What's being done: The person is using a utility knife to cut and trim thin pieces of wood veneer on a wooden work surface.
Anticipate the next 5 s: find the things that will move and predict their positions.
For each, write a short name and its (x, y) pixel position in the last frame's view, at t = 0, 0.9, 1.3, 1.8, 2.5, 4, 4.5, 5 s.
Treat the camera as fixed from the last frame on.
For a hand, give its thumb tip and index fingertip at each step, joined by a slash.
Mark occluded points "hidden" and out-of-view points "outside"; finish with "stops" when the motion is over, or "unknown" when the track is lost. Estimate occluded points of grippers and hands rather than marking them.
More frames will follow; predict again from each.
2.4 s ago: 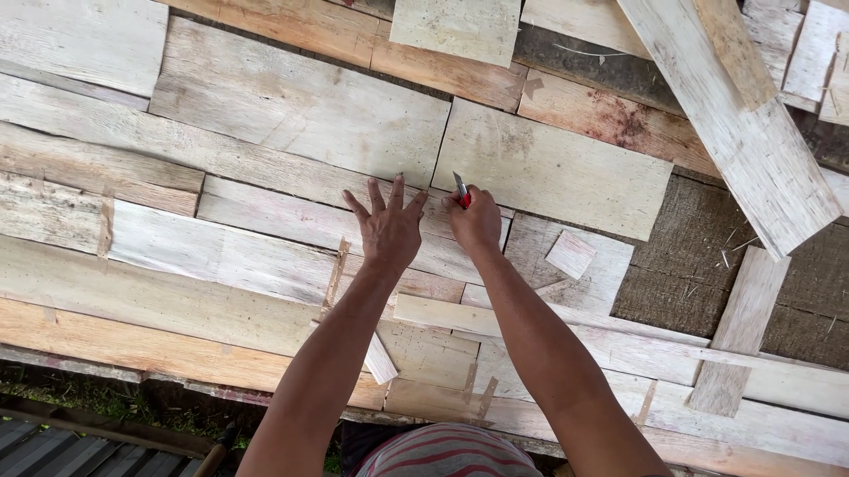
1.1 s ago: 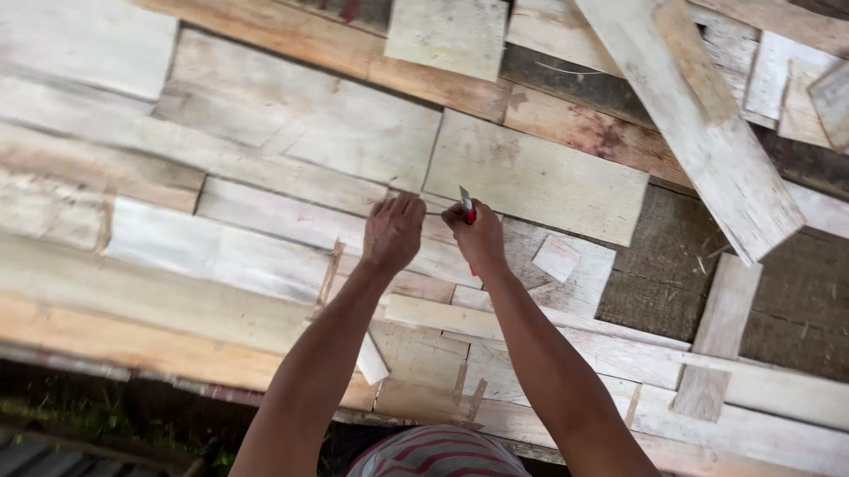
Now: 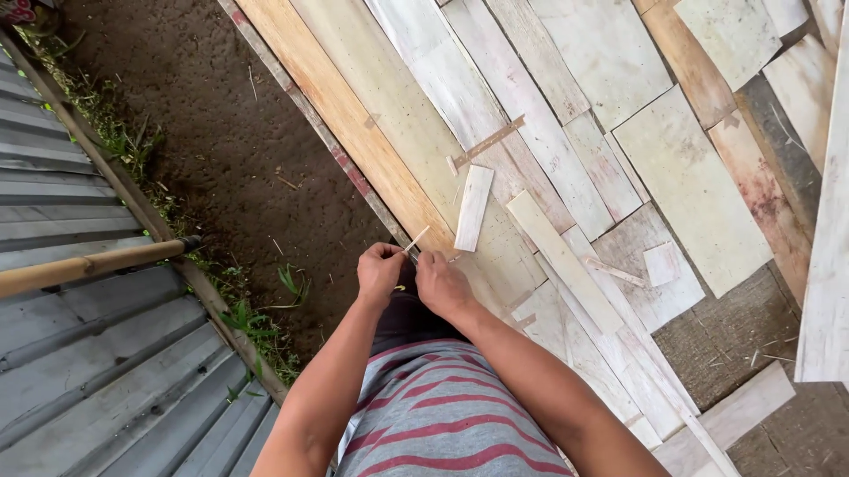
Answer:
red utility knife: hidden hidden hidden (465, 275) (527, 216) (613, 157) (624, 139) (620, 136)
thin veneer sliver: (415, 240) (412, 242) (412, 242) (441, 238) (508, 205) (599, 122) (602, 113) (606, 115)
left hand: (406, 256)/(404, 254) (405, 257)/(403, 256) (405, 257)/(403, 254) (431, 248)/(430, 245) (497, 212)/(498, 211) (585, 108)/(589, 106) (586, 106)/(604, 97) (589, 107)/(594, 106)
right hand: (421, 269)/(426, 268) (419, 269)/(421, 268) (421, 274)/(424, 272) (453, 239)/(457, 247) (512, 205)/(517, 212) (611, 129)/(614, 135) stops

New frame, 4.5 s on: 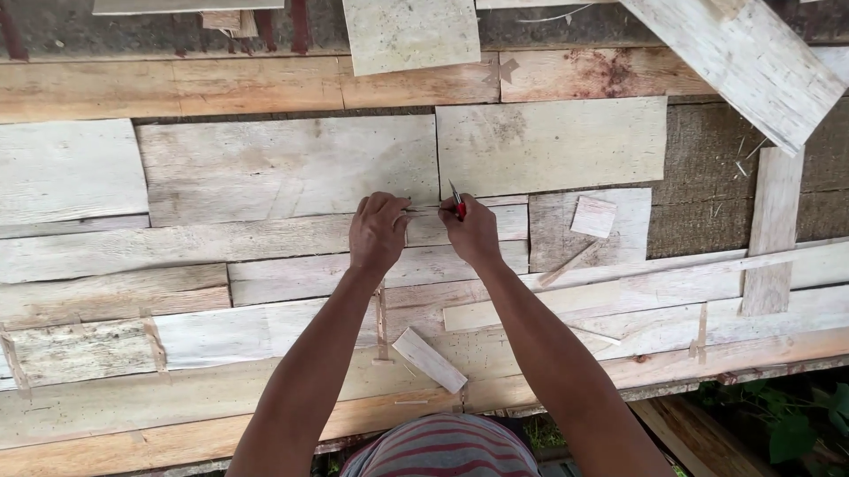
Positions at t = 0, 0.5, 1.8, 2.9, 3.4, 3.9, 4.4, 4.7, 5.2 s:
red utility knife: (459, 205) (454, 208) (457, 203) (450, 205) (445, 208) (447, 207) (464, 336) (493, 361) (463, 366)
long cream veneer strip: (528, 305) (528, 305) (528, 305) (528, 305) (528, 305) (528, 305) (528, 305) (529, 309) (513, 324)
left hand: (406, 219)/(407, 203) (408, 216)/(410, 214) (409, 224)/(412, 207) (407, 222)/(405, 212) (405, 222)/(406, 218) (401, 231)/(405, 214) (416, 367)/(430, 333) (410, 369)/(414, 352) (419, 393)/(414, 382)
right hand: (442, 213)/(445, 207) (444, 213)/(444, 207) (440, 206)/(450, 207) (435, 208)/(450, 209) (432, 208)/(447, 211) (435, 209)/(448, 211) (457, 341)/(460, 315) (467, 352)/(469, 329) (456, 370)/(457, 356)

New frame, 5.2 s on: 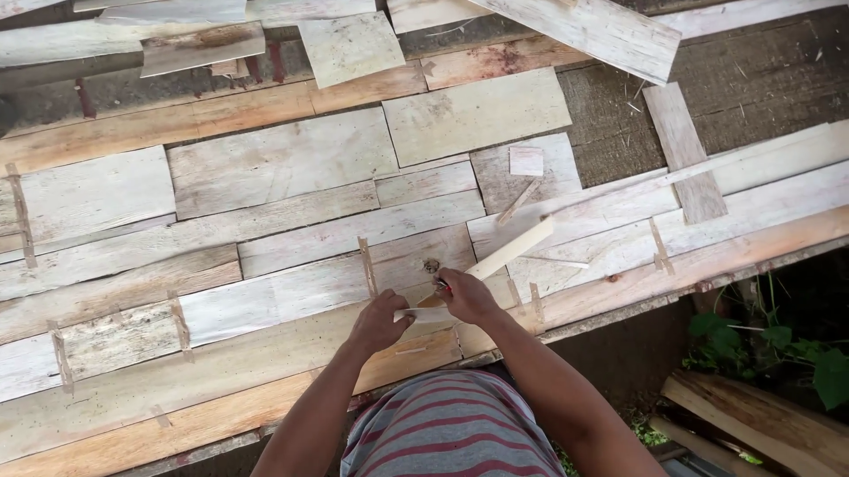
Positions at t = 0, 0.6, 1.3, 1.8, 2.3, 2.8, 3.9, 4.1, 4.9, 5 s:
red utility knife: (444, 288) (486, 320) (479, 319) (480, 320) (481, 325) (551, 299) (641, 245) (638, 244) (639, 228) (646, 223)
long cream veneer strip: (488, 264) (475, 266) (478, 258) (483, 259) (484, 274) (537, 265) (570, 236) (563, 231) (559, 217) (564, 214)
left hand: (412, 320)/(406, 313) (416, 315)/(412, 299) (422, 312)/(418, 295) (424, 315)/(421, 302) (413, 309)/(418, 297) (468, 290)/(474, 277) (507, 259)/(497, 255) (497, 252)/(488, 247) (490, 241)/(479, 232) (494, 242)/(484, 234)
right hand: (439, 291)/(437, 280) (479, 281)/(486, 285) (462, 283)/(467, 290) (461, 286)/(470, 289) (460, 295)/(472, 297) (539, 268)/(552, 275) (637, 214)/(639, 208) (631, 212)/(632, 208) (626, 201)/(631, 198) (632, 196)/(635, 193)

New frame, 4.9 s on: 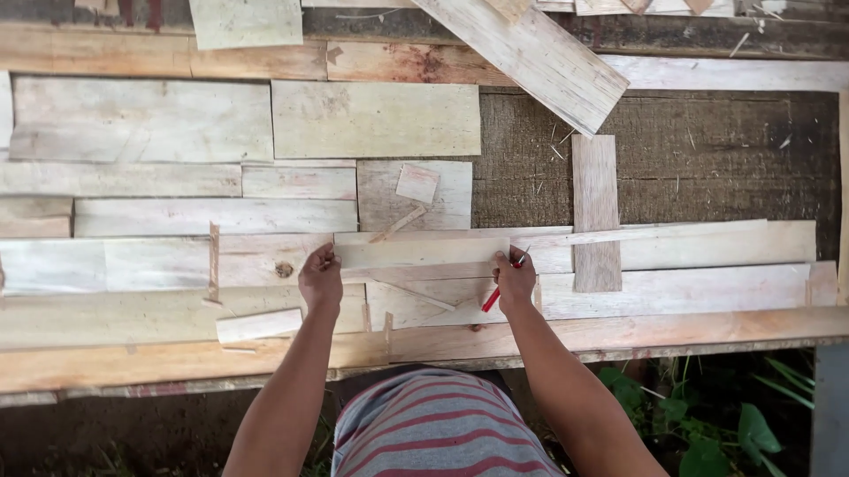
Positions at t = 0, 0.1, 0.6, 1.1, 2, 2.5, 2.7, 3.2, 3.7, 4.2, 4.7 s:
red utility knife: (503, 285) (509, 281) (533, 267) (522, 236) (488, 210) (486, 208) (493, 228) (496, 226) (497, 227) (505, 209) (508, 165)
long cream veneer strip: (422, 252) (426, 250) (435, 258) (444, 265) stops
left hand: (337, 260)/(330, 247) (340, 261)/(335, 250) (362, 281)/(352, 275) (398, 258)/(378, 235) (441, 246)/(423, 214) (448, 246)/(424, 213) (453, 246)/(426, 212) (450, 249)/(428, 211) (457, 248)/(431, 210) (455, 228)/(429, 201) (450, 183)/(430, 143)
right hand: (498, 253)/(507, 250) (504, 249)/(510, 247) (516, 243)/(520, 236) (508, 239)/(515, 233) (473, 209)/(475, 214) (469, 212)/(471, 215) (471, 209)/(473, 212) (473, 212)/(475, 214) (470, 212)/(473, 213) (483, 189)/(485, 194) (492, 143)/(494, 148)

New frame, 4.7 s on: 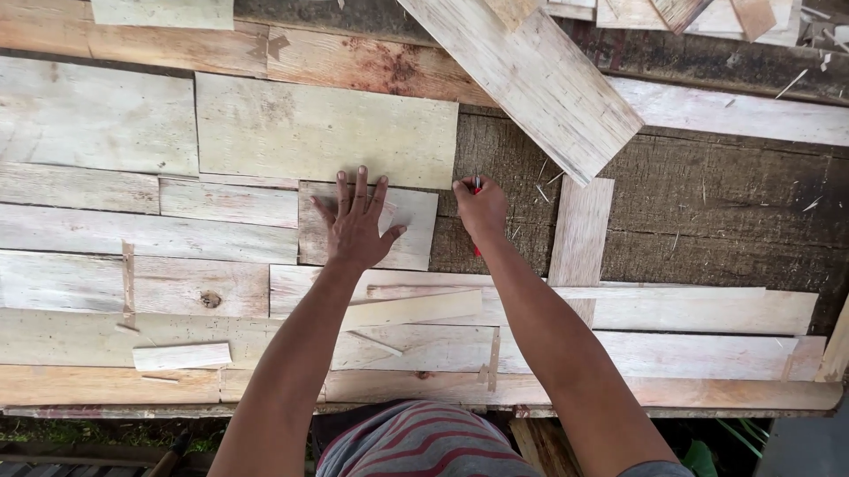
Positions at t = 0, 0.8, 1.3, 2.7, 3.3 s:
red utility knife: (476, 212) (471, 211) (472, 212) (386, 213) (388, 212)
left hand: (403, 228)/(385, 177) (402, 227)/(382, 176) (330, 206)/(295, 170) (296, 206)/(285, 180) (282, 217)/(272, 184)
right hand: (460, 184)/(464, 187) (451, 184)/(455, 188) (449, 186)/(455, 189) (374, 215)/(380, 207) (376, 217)/(381, 206)

